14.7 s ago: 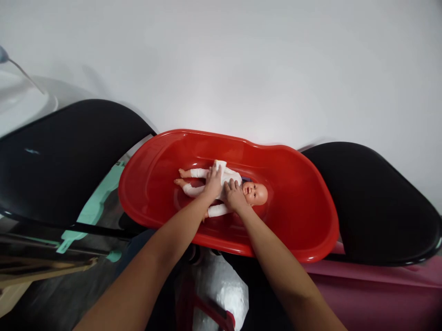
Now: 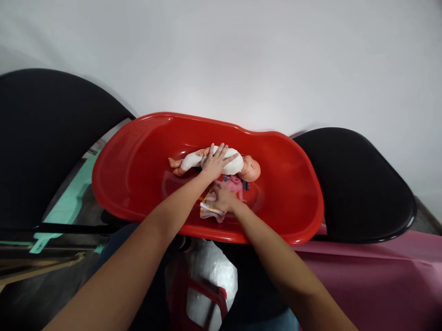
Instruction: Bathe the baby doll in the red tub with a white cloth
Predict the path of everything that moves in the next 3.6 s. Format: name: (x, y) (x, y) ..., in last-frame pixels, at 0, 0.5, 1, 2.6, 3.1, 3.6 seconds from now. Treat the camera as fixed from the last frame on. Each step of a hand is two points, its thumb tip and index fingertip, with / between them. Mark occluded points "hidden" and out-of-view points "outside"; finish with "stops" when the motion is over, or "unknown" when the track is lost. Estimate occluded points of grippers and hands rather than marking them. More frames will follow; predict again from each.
white cloth with yellow print: (212, 207) (237, 188) hidden hidden (243, 177) (250, 162)
right hand: (215, 185)/(217, 181) (241, 185)/(242, 182) unknown

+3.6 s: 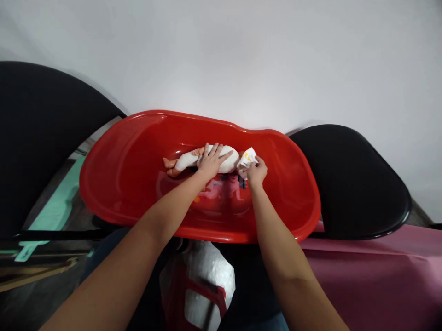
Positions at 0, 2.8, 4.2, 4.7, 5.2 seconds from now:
right hand: (252, 162)/(253, 156) (234, 167)/(234, 167) unknown

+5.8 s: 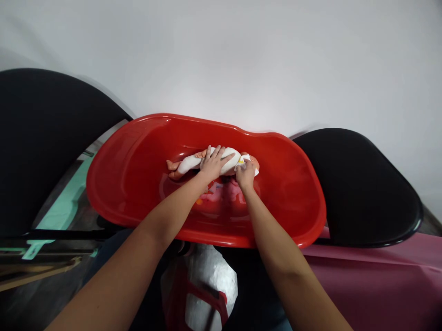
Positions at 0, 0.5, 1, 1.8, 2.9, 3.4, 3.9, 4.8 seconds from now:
white cloth with yellow print: (244, 163) (241, 165) (225, 167) (227, 169) (226, 172) (224, 170) (224, 173) (228, 175)
left hand: (223, 166)/(234, 153) (222, 165)/(233, 154) (223, 169)/(231, 152) (226, 173)/(232, 153) (226, 168)/(231, 167) (218, 164)/(224, 162) (223, 170)/(228, 169) (224, 175)/(228, 174)
right hand: (240, 166)/(242, 159) (242, 164)/(240, 161) (227, 165)/(226, 163) (238, 166)/(238, 154) (235, 165)/(233, 153) unknown

